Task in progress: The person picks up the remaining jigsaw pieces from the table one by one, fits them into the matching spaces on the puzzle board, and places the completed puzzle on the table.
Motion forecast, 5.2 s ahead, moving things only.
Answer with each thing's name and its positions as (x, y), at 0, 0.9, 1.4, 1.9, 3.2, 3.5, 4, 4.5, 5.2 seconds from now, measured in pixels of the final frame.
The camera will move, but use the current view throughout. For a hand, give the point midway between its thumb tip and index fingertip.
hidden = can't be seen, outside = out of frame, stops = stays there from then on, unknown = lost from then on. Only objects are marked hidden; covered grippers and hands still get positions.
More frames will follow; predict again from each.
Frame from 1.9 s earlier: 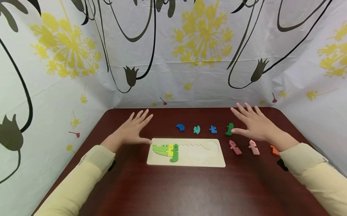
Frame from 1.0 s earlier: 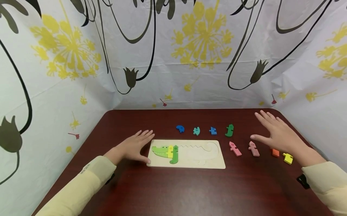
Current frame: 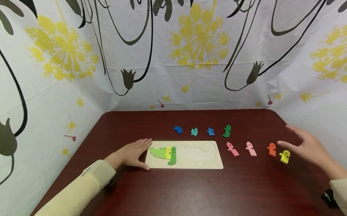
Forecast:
yellow puzzle piece: (285, 157) (285, 157) (285, 157) (285, 157) (286, 156) (286, 156) (288, 154) (286, 149) (270, 141)
right hand: (286, 133) (290, 148) (295, 152) (292, 155) (289, 155) (289, 155) (290, 154) (288, 149) (272, 141)

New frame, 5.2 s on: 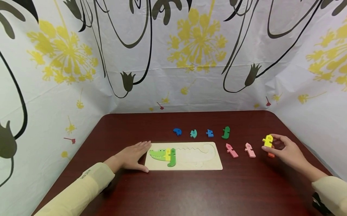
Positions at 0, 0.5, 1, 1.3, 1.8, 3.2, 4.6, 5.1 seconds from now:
yellow puzzle piece: (268, 141) (256, 138) (243, 139) (237, 139) (226, 139) (198, 143) (183, 150) (180, 151)
right hand: (271, 142) (258, 139) (245, 140) (239, 139) (228, 139) (200, 143) (185, 151) (182, 153)

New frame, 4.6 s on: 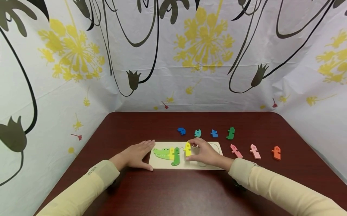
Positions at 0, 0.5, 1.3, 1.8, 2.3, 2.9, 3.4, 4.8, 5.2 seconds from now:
yellow puzzle piece: (188, 149) (185, 151) (184, 151) (182, 152) stops
right hand: (189, 151) (186, 152) (185, 153) (184, 153) (184, 154) (184, 155) (183, 155) (186, 149) (192, 145)

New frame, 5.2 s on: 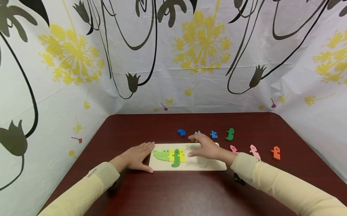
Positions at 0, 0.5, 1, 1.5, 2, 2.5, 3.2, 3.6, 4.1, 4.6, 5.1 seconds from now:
right hand: (191, 146) (199, 141) (211, 139) (225, 136) (237, 136) (251, 136) (270, 140) (277, 144) (281, 149) (280, 152) (279, 153)

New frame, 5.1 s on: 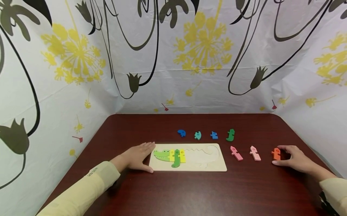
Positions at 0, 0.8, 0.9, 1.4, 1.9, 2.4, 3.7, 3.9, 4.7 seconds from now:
orange puzzle piece: (277, 154) (277, 155) (277, 155) (277, 152) (276, 147) (273, 144) (258, 138) (256, 137) (241, 138)
right hand: (279, 155) (279, 155) (279, 155) (278, 153) (277, 149) (275, 145) (260, 138) (258, 138) (244, 139)

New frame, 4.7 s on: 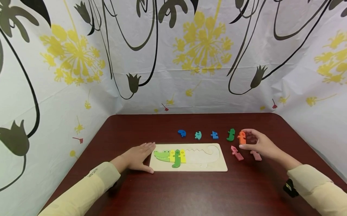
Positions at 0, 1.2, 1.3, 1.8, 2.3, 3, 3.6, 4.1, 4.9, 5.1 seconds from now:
orange puzzle piece: (242, 138) (222, 142) (221, 143) (215, 146) (209, 146) (202, 148) (197, 150) (191, 152) (188, 154) (188, 154)
right hand: (244, 139) (225, 142) (223, 143) (217, 146) (211, 147) (203, 149) (199, 150) (193, 153) (189, 155) (189, 156)

